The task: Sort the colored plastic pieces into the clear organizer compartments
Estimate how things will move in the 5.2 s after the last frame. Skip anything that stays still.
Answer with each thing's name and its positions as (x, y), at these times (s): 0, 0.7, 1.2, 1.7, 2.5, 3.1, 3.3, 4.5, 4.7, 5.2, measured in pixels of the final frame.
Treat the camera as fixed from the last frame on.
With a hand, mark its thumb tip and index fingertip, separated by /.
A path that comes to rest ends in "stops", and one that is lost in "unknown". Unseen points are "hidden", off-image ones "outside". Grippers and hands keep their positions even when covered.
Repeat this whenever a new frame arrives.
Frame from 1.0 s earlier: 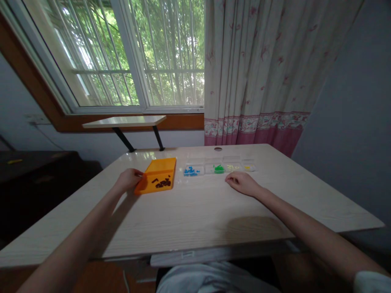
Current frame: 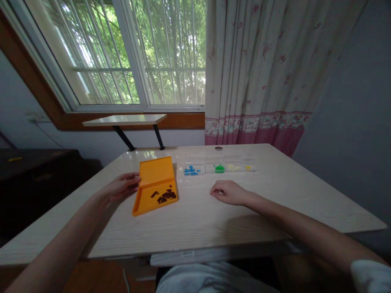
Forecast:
orange plastic case with brown pieces: (176, 186) (206, 187) (212, 193) stops
right hand: (215, 194)/(211, 195) (221, 171)/(219, 166) (235, 188)/(228, 188) (234, 203)/(226, 196) (233, 206)/(229, 197) (201, 153)/(198, 147) (201, 152)/(197, 151) (206, 174)/(200, 173) (206, 174)/(200, 172) (209, 172)/(207, 162)

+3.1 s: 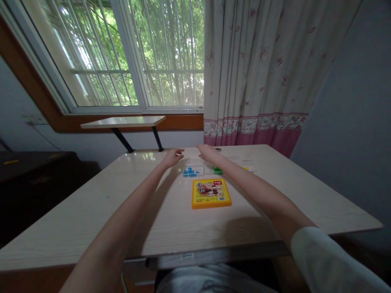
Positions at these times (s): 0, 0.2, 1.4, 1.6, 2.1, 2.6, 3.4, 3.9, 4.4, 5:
orange plastic case with brown pieces: (211, 193) (211, 193) (211, 193) (211, 193) (211, 193) (211, 193) (205, 195) (178, 186) (174, 188) (174, 188)
clear box with blue pieces: (193, 170) (193, 170) (194, 173) (194, 172) (198, 170) (204, 174) (206, 188) (178, 178) (174, 182) (174, 182)
clear box with green pieces: (216, 171) (216, 171) (216, 171) (216, 171) (216, 171) (216, 171) (216, 171) (216, 171) (214, 169) (214, 182)
left hand: (183, 156)/(184, 152) (183, 155)/(184, 153) (186, 179)/(186, 177) (188, 179)/(188, 171) (194, 174)/(193, 166) (200, 182)/(201, 172) (200, 209)/(206, 179) (170, 196)/(181, 167) (190, 167)/(190, 159) (208, 186)/(209, 181)
right hand: (200, 155)/(197, 149) (200, 154)/(196, 152) (205, 175)/(199, 175) (205, 175)/(199, 174) (208, 173)/(206, 164) (213, 183)/(212, 171) (222, 205)/(212, 178) (188, 194)/(183, 171) (219, 155)/(215, 152) (224, 185)/(217, 178)

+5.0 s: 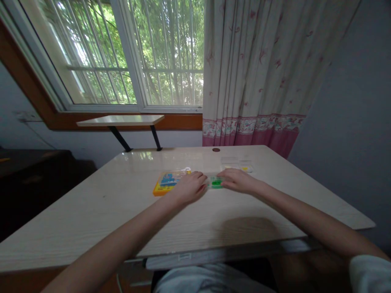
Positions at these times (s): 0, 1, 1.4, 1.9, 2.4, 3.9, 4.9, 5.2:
clear box with green pieces: (213, 181) (212, 178) (179, 168) (175, 174) stops
clear box with pale yellow pieces: (230, 164) (230, 164) (230, 164) (230, 164) (230, 164) (216, 185) (173, 161) (174, 166)
left hand: (207, 185)/(207, 181) (204, 185)/(204, 177) (170, 175)/(174, 164) (165, 180)/(167, 170) (166, 178)/(169, 166) (204, 198)/(213, 188) (158, 178)/(163, 159) (168, 176)/(170, 158)
right hand: (223, 184)/(216, 178) (219, 184)/(216, 175) (186, 176)/(185, 165) (180, 179)/(179, 170) (191, 175)/(188, 159) (228, 194)/(224, 189) (188, 169)/(188, 155) (183, 173)/(182, 160)

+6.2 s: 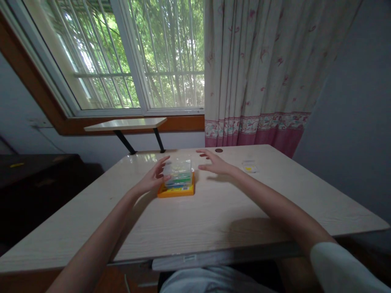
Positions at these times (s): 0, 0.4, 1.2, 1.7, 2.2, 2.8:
small clear box with yellow pieces: (250, 168) (250, 168) (240, 187) (230, 186) (230, 186) (234, 185)
left hand: (170, 174)/(169, 158) (179, 166)/(179, 157) (237, 191)/(241, 183) (226, 189)/(234, 184) (226, 191)/(229, 190) (227, 191)/(229, 189)
right hand: (200, 168)/(197, 152) (257, 161)/(254, 158) (240, 180)/(238, 176) (237, 182)/(230, 176) (237, 189)/(227, 177) (236, 193)/(228, 178)

